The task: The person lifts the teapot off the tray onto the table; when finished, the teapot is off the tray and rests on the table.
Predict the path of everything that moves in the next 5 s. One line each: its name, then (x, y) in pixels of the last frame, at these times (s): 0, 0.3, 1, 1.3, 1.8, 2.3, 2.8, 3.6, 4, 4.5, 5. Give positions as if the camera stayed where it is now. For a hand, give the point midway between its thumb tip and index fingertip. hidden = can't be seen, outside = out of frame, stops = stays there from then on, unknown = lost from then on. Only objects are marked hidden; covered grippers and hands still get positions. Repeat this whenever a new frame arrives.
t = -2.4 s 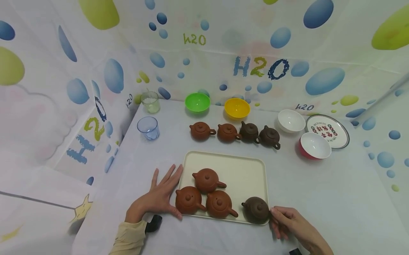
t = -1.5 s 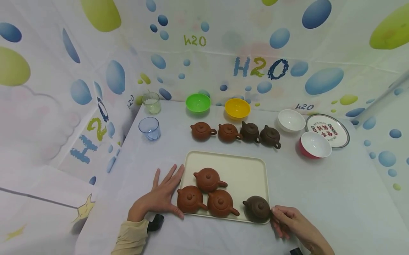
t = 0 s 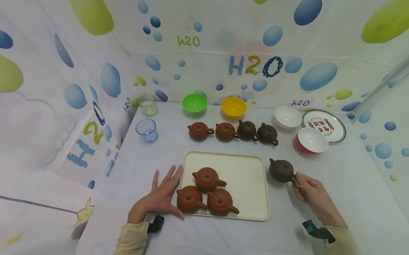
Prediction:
dark brown clay teapot: (281, 171) (277, 154) (271, 153) stops
right hand: (288, 179) (282, 161) (277, 159) (276, 159) (276, 159) (276, 158) (282, 161) (251, 197) (233, 211) (225, 215) (227, 216)

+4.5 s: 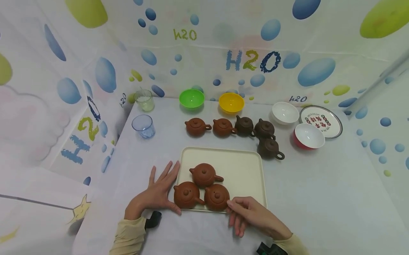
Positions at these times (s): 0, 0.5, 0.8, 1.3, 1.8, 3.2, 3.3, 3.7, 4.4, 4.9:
reddish-brown clay teapot: (217, 198) (217, 198) (217, 197) (217, 198) hidden (246, 192) (255, 192) (290, 184) (291, 147) (289, 149)

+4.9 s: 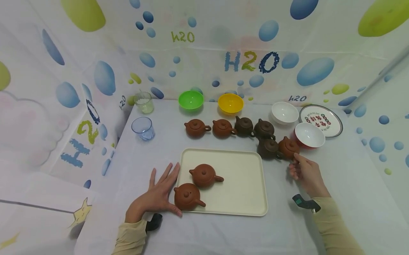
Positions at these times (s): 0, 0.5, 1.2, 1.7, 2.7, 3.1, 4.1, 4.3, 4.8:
right hand: (288, 156) (288, 156) (287, 155) (289, 155) (282, 177) (247, 174) (208, 185) stops

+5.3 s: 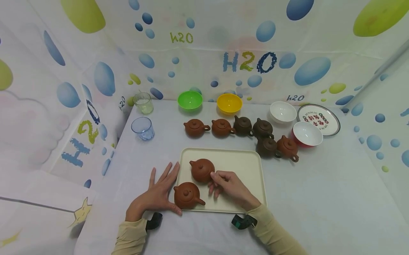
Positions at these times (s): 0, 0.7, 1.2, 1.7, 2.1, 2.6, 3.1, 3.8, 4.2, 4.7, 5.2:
reddish-brown clay teapot: (203, 171) (216, 179) (269, 173) (274, 168) stops
right hand: (207, 181) (223, 190) (272, 183) (276, 177) (279, 178) (279, 177) (279, 173) (289, 185) (261, 196) (203, 199) (190, 205)

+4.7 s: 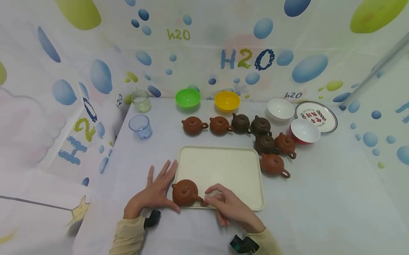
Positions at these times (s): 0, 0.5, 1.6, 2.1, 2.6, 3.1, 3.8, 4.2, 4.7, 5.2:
reddish-brown clay teapot: (185, 193) (185, 192) (184, 192) (185, 193) (190, 189) (228, 200) (291, 212) (309, 181) (301, 172) hidden
right hand: (201, 197) (188, 202) (188, 202) (188, 202) (195, 200) (235, 213) (300, 222) (314, 193) (306, 181) unknown

